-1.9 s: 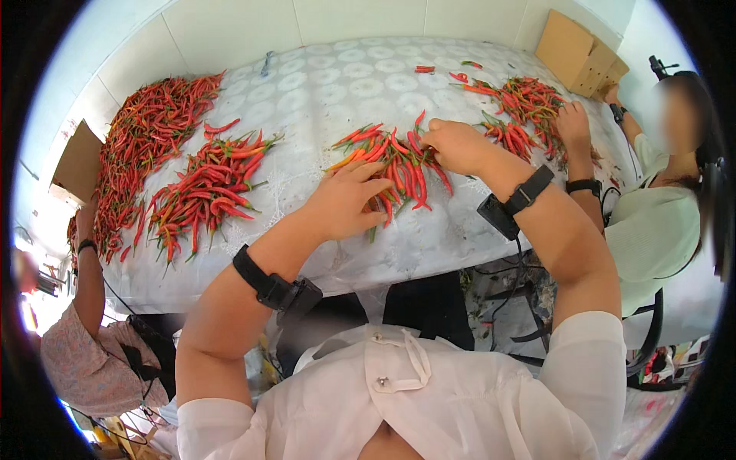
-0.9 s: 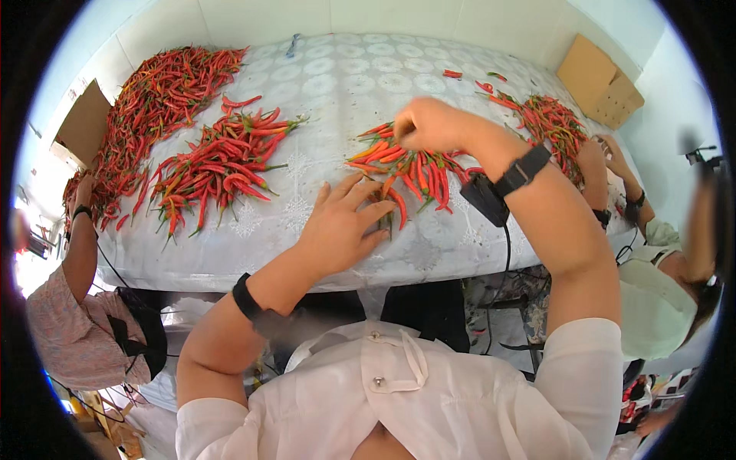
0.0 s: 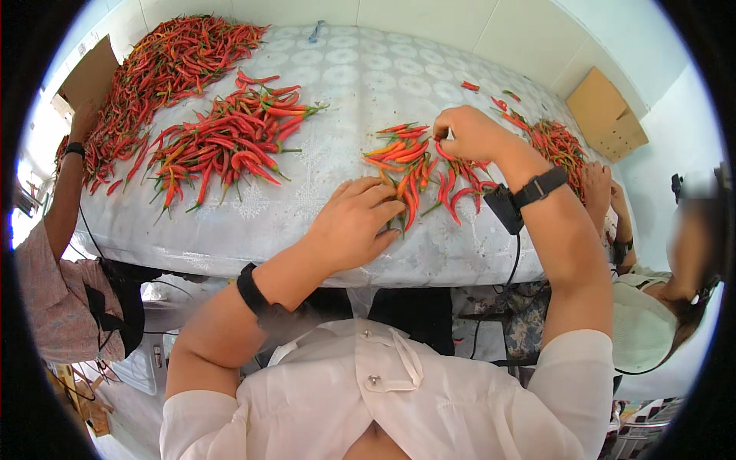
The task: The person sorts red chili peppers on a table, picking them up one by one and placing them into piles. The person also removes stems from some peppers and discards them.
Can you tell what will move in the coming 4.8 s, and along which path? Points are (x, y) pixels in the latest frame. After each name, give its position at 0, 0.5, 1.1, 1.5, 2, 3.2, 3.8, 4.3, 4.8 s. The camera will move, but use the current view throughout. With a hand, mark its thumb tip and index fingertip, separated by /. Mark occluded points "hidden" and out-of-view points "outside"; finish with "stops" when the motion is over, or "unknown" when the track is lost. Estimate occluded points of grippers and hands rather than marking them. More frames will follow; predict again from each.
long red chili pepper: hidden hidden hidden hidden hidden hidden hidden (466, 130) (426, 156)
right hand: (446, 142)/(439, 137) (418, 145)/(409, 142) (442, 154)/(429, 146) (452, 169)/(443, 166) (446, 172)/(439, 172) (445, 147)/(438, 140) (481, 117)/(480, 113) (461, 152)/(467, 149) (431, 173)/(445, 165)

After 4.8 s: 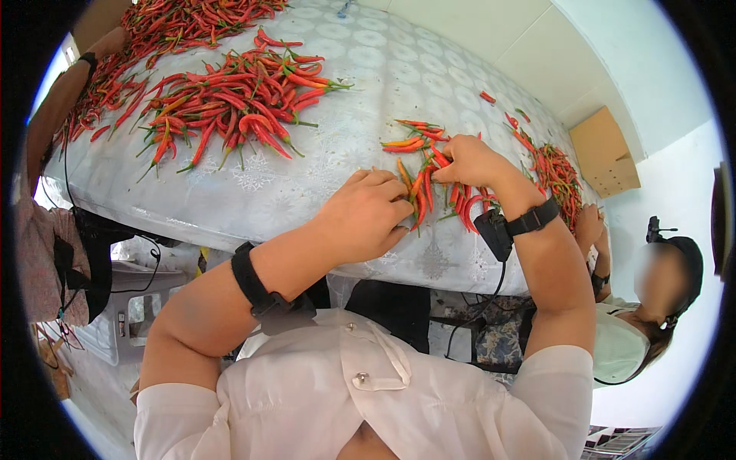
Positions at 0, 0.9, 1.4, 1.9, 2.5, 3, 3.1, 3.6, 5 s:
dark red chili pepper: (498, 201) (498, 201) (498, 201) (498, 201) (489, 196) (456, 68) (372, 40) hidden hidden
orange-red chili pepper: (419, 204) (409, 188) (416, 19) hidden hidden hidden hidden hidden hidden
long red chili pepper: (440, 159) (329, 103) stops
left hand: (396, 232)/(407, 211) (384, 204)/(394, 186) (376, 233)/(389, 210) (397, 221)/(408, 193) (398, 213)/(406, 195) (400, 216)/(404, 200) (401, 218)/(406, 200) (403, 218)/(409, 201) (414, 191)/(405, 203)
right hand: (442, 176)/(456, 171) (423, 182)/(412, 170) (465, 62)/(467, 36) (444, 236)/(445, 209) (496, 203)/(490, 197) (486, 105)/(481, 89) (490, 100)/(486, 81) (485, 195)/(479, 181) (424, 235)/(433, 240)

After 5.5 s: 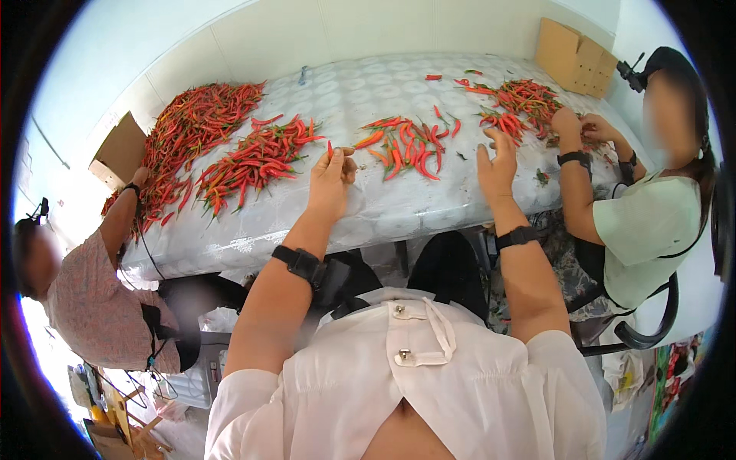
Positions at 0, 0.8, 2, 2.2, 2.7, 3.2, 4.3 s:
bunch of red chili peppers: (331, 156) (331, 154) (306, 132) (314, 139) (323, 130) (327, 132) (342, 128)
left hand: (339, 149)/(351, 152) (342, 147)/(339, 166) (294, 125)/(310, 126) (299, 141)/(316, 133) (307, 129)/(328, 114) (312, 121)/(334, 108) (329, 112)/(349, 110)
right hand: (478, 145)/(483, 134) (490, 92)/(494, 119) (521, 137)/(493, 125) (518, 136)/(490, 124) (517, 109)/(492, 97) (483, 99)/(476, 97) (457, 121)/(455, 110)

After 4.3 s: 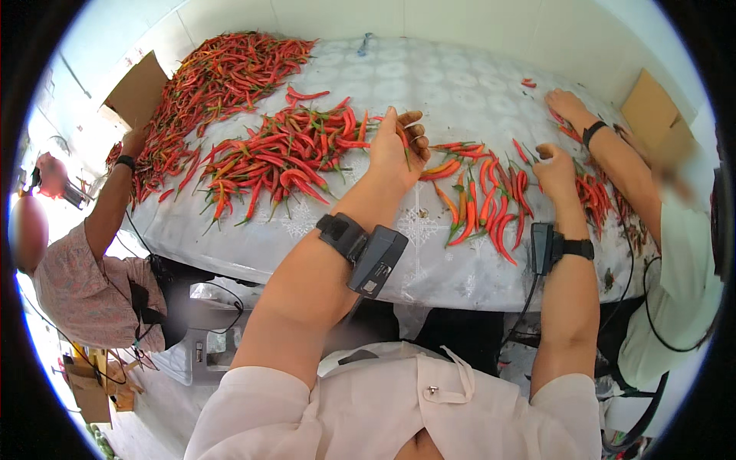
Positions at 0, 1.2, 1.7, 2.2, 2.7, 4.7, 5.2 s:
bunch of red chili peppers: (403, 136) (457, 154) (417, 139) (428, 144) (443, 152) (457, 154) (431, 141)
left hand: (390, 109)/(418, 114) (474, 150)/(470, 152) (426, 120)/(426, 128) (442, 125)/(437, 133) (468, 142)/(463, 141) (480, 146)/(474, 155) (438, 118)/(441, 128)
right hand: (538, 163)/(540, 148) (488, 165)/(478, 151) (496, 178)/(505, 164) (500, 178)/(500, 162) (494, 157)/(495, 149) (488, 159)/(486, 156) (500, 203)/(488, 192)

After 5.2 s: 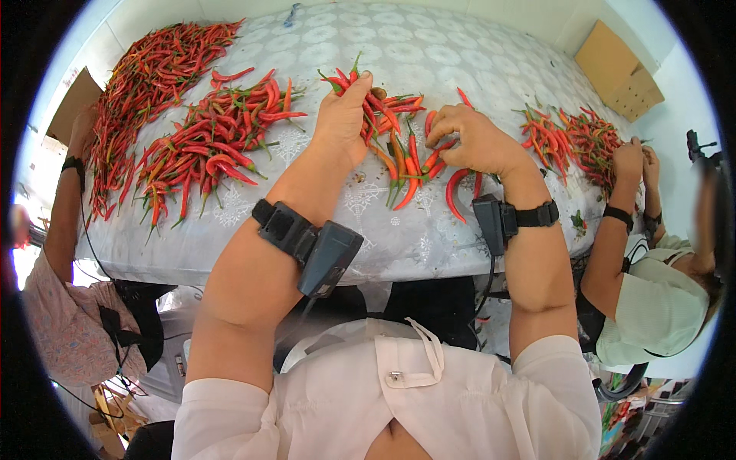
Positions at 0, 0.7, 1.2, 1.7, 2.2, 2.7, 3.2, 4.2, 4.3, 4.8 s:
bunch of red chili peppers: (361, 100) (381, 108) (369, 101) (379, 104) (369, 103) (389, 108) (376, 101) (377, 100) (369, 94) (196, 67)
left hand: (366, 74)/(371, 85) (411, 99)/(405, 102) (386, 89)/(384, 91) (406, 93)/(402, 95) (391, 90)/(388, 92) (418, 105)/(412, 106) (401, 94)/(395, 94) (404, 99)/(400, 94) (394, 89)/(387, 89) (202, 78)/(193, 71)
right hand: (448, 156)/(433, 146) (434, 110)/(431, 106) (435, 125)/(435, 113) (436, 104)/(435, 96) (469, 124)/(473, 110) (452, 101)/(450, 89) (434, 126)/(441, 122) (436, 132)/(437, 120) (443, 146)/(444, 134) (437, 112)/(439, 109)

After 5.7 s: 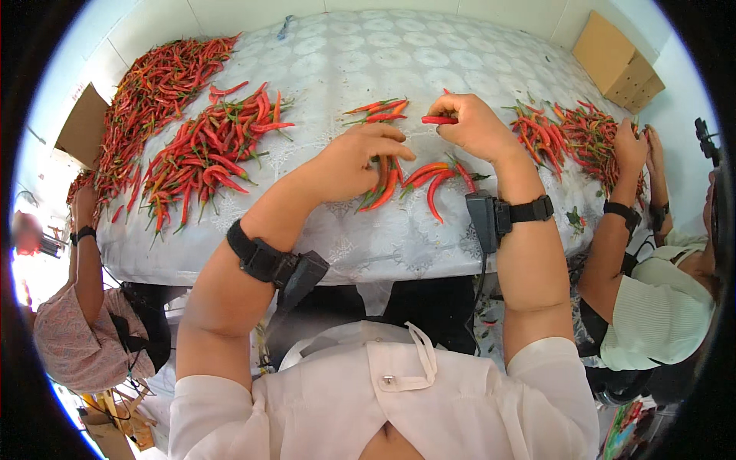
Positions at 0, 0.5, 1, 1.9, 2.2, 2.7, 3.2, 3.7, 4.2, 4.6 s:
handful of orange and red chili peppers: (379, 159) (369, 163) (373, 139) (373, 142) (367, 142) (331, 110) (370, 124) (368, 123) (361, 124) (341, 108)
short red chili pepper: (438, 120) (454, 151) (432, 110) (423, 138) (426, 117) (424, 157) (412, 125) (405, 134) (375, 128) (342, 103)
slender orange-red chili pepper: (425, 170) (425, 170) (425, 170) (425, 170) (425, 170) (412, 160) (391, 152) hidden hidden hidden
left hand: (373, 173)/(407, 158) (355, 175)/(380, 158) (361, 149)/(367, 131) (366, 152)/(369, 130) (363, 150)/(365, 134) (354, 113)/(347, 105) (402, 141)/(395, 111) (395, 132)/(390, 112) (389, 126)/(388, 109) (360, 103)/(365, 108)
right hand: (437, 130)/(431, 119) (453, 163)/(461, 148) (422, 119)/(421, 101) (445, 150)/(439, 138) (443, 136)/(435, 125) (433, 156)/(414, 147) (393, 136)/(392, 123) (392, 128)/(392, 110) (393, 121)/(380, 113) (412, 138)/(407, 128)

